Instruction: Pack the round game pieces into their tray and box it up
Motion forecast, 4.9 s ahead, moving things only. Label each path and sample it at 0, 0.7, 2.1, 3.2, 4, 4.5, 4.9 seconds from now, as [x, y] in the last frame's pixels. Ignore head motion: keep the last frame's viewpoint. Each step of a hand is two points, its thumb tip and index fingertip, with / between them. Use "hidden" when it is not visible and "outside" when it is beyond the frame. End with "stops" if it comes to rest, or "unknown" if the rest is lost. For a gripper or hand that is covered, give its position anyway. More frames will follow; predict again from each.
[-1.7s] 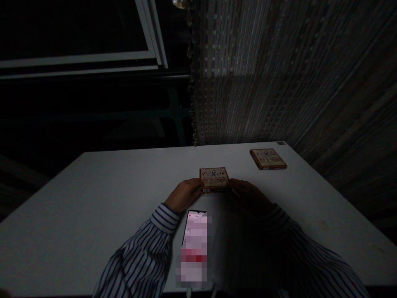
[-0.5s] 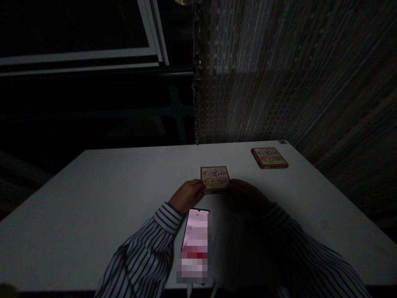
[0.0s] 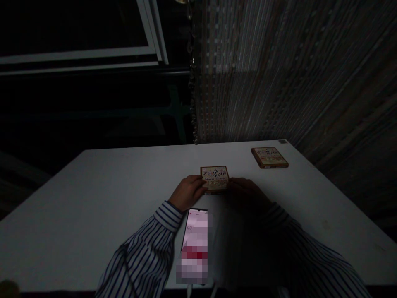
left hand: [206, 189]/[207, 182] [206, 190]/[207, 179] [209, 179]/[210, 170] [208, 179]/[209, 169] [209, 179]/[210, 170] [212, 192]/[213, 178] [211, 192]/[210, 178]
right hand: [233, 190]/[227, 184] [231, 190]/[226, 183] [214, 181]/[209, 170] [222, 177]/[221, 166] [220, 182]/[220, 170] [220, 183]/[220, 170] [218, 191]/[218, 174]

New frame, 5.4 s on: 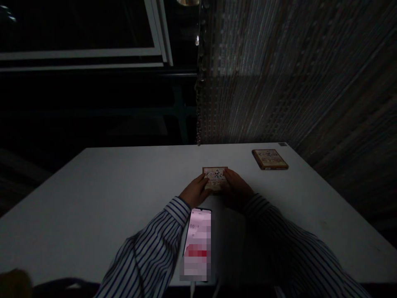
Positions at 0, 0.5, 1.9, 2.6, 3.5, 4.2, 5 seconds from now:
left hand: [211, 189]/[211, 179] [205, 179]/[208, 177] [206, 177]/[209, 179] [205, 176]/[205, 176] [209, 174]/[208, 176] stops
right hand: [222, 184]/[223, 173] [230, 176]/[228, 174] [230, 176]/[229, 177] stops

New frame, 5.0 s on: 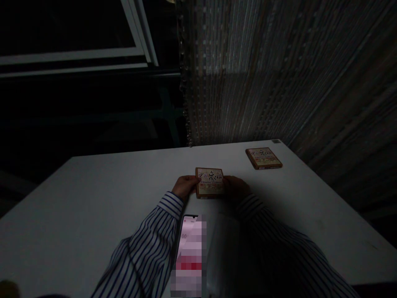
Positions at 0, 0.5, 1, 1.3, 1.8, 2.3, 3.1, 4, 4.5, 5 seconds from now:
square tan Chinese chess box: [210, 182] [210, 182] [210, 182] [208, 183] [207, 186] [210, 186] [211, 185] [210, 185] [214, 182] [222, 181]
left hand: [203, 179]/[201, 179] [202, 179]/[201, 178] [199, 180]/[201, 179] [198, 181]/[200, 180] [195, 185]/[197, 183] [191, 212]/[189, 200] [191, 194]/[193, 193] [199, 186]/[202, 186] [202, 183]/[206, 182] [208, 182]/[212, 181]
right hand: [224, 179]/[222, 180] [224, 179]/[222, 179] [222, 178]/[218, 178] [221, 179]/[218, 179] [219, 182]/[217, 179] [222, 182]/[219, 178] [223, 181]/[220, 178] [224, 180]/[220, 178] [229, 179]/[226, 180] [237, 177]/[236, 175]

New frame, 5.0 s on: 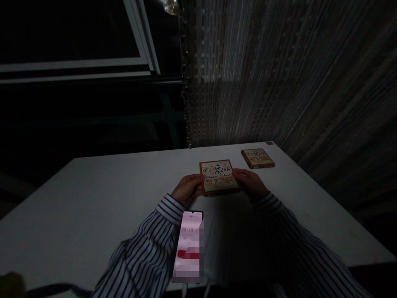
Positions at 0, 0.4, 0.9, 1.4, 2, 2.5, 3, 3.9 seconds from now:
square tan Chinese chess box: [218, 177] [227, 176] [238, 176] [249, 179] [261, 182] [269, 185] [277, 188] [275, 187]
left hand: [206, 177]/[210, 177] [214, 176]/[215, 176] [226, 175]/[227, 176] [238, 177]/[238, 179] [249, 179]/[245, 180] [258, 182]/[255, 185] [264, 185]/[264, 189] [261, 184]/[260, 189]
right hand: [233, 173]/[232, 172] [241, 173]/[240, 171] [253, 174]/[251, 171] [263, 176]/[259, 174] [277, 180]/[272, 178] [285, 183]/[280, 181] [295, 187]/[289, 185] [290, 185]/[284, 184]

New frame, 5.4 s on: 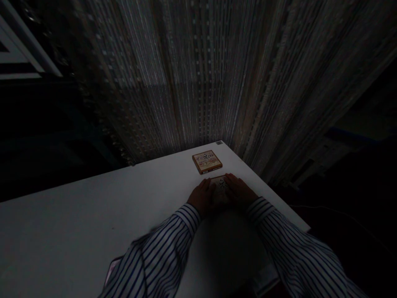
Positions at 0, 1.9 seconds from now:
left hand: [220, 204]/[215, 184] [219, 208]/[217, 194]
right hand: [227, 191]/[223, 179] [238, 201]/[233, 190]

